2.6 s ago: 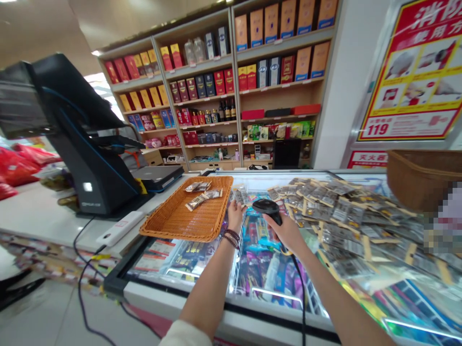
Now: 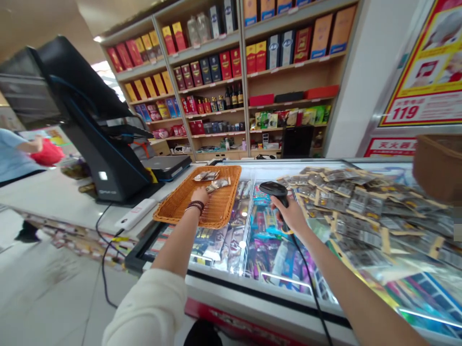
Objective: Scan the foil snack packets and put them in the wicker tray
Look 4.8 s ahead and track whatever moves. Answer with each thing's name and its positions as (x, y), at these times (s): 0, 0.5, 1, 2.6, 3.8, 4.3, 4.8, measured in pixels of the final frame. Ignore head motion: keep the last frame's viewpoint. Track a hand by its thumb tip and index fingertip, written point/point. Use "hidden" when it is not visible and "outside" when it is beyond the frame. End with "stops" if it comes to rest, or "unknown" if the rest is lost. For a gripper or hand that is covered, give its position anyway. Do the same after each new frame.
black handheld barcode scanner: (276, 191) (279, 191) (292, 191) (331, 191) (281, 186) (269, 193) (274, 194)
foil snack packet: (209, 189) (214, 179) (257, 186) hidden hidden hidden hidden
left hand: (211, 195)/(207, 191) (214, 181)/(214, 178) (261, 192)/(253, 182) unknown
right hand: (270, 195)/(275, 207) (274, 196)/(278, 207) (285, 195)/(287, 206) (316, 193)/(319, 207) (275, 188)/(278, 200) (264, 197)/(269, 206) (269, 199)/(274, 210)

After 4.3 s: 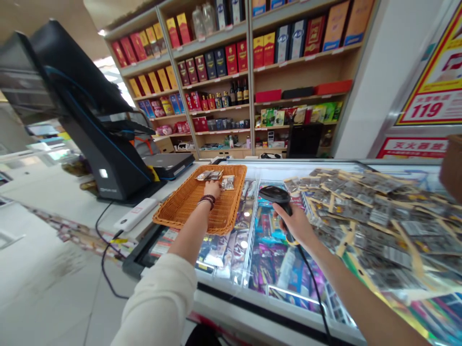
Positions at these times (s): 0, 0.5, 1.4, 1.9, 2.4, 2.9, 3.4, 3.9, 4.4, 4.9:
black handheld barcode scanner: (278, 197) (284, 200) (291, 202) (288, 204) (314, 197) outside (345, 188) (283, 198) stops
foil snack packet: (227, 183) (236, 184) (258, 188) (256, 191) (265, 191) (366, 168) hidden hidden hidden hidden
foil snack packet: (205, 176) (205, 176) (205, 176) (205, 176) (205, 176) (205, 176) (205, 176) (209, 175) (217, 174) (220, 178)
right hand: (272, 203)/(277, 211) (279, 205)/(282, 216) (284, 208)/(291, 221) (281, 211)/(289, 223) (308, 201)/(310, 215) (454, 211)/(448, 228) (340, 193)/(334, 206) (276, 204)/(279, 215) (277, 204)/(278, 218) (279, 203)/(281, 214)

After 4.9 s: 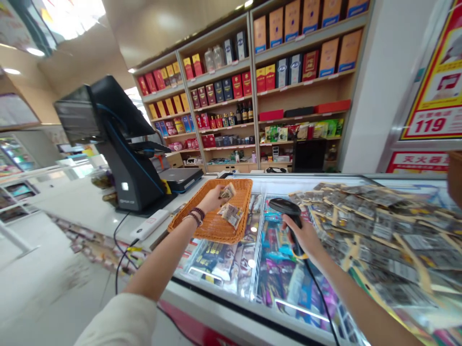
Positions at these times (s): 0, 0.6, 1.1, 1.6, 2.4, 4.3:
black handheld barcode scanner: (288, 210) (319, 208) (306, 212) (301, 213) (322, 211) (295, 214)
foil snack packet: (227, 191) (277, 202) (274, 204) (271, 206) hidden hidden
left hand: (228, 200)/(228, 191) (272, 196)/(276, 200) unknown
right hand: (282, 215)/(285, 226) (312, 212)/(310, 223) (301, 217)/(301, 232) (296, 220)/(298, 233) (318, 215)/(317, 230) (288, 218)/(290, 229)

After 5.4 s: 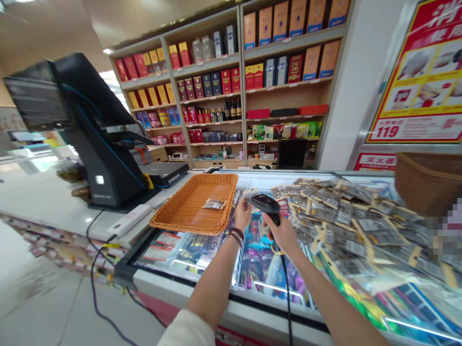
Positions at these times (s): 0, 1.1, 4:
black handheld barcode scanner: (267, 206) (416, 206) (271, 209)
foil snack packet: (214, 204) (214, 204) (241, 198)
right hand: (261, 211)/(267, 226) (398, 205)/(391, 222) (264, 214)/(271, 223)

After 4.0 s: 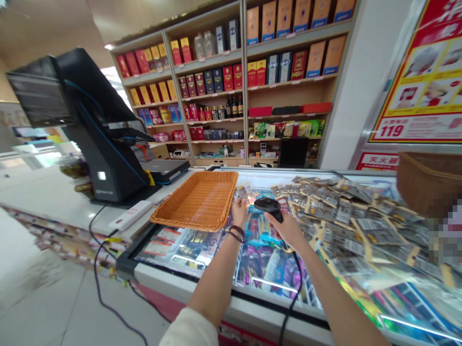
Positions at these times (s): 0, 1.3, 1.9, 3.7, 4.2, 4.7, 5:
black handheld barcode scanner: (270, 207) (363, 219) (304, 222) (247, 189) (249, 196) (260, 204) (261, 206)
foil snack packet: (241, 195) (301, 186) hidden hidden hidden hidden hidden
left hand: (247, 197)/(249, 198) (300, 190)/(295, 191) (291, 180)/(288, 179) (257, 192)/(251, 200) (259, 201)/(253, 205) (270, 210)/(260, 220) (270, 213)/(259, 220)
right hand: (264, 212)/(270, 221) (354, 225)/(350, 242) (297, 232)/(296, 244) unknown

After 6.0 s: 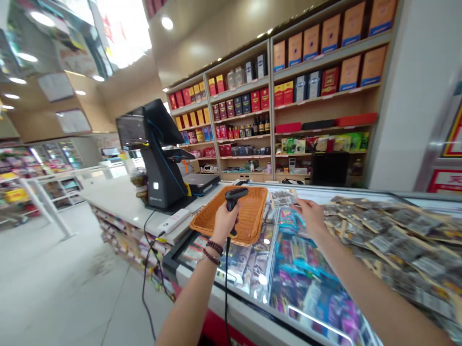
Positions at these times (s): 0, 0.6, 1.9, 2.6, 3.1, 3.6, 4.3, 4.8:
black handheld barcode scanner: (234, 197) hidden (287, 217) (300, 220) (304, 220) (259, 196) (209, 208) (253, 202)
foil snack packet: (284, 198) (234, 212) stops
foil snack packet: hidden hidden (329, 221) (329, 210) (331, 209) (300, 198) (243, 206) hidden
right hand: (291, 197)/(299, 201) (258, 204)/(257, 202) (328, 229)/(337, 218) (336, 210)/(343, 206) (338, 209)/(347, 203) (305, 196)/(312, 191) (249, 200)/(254, 190) (320, 203)/(319, 200)

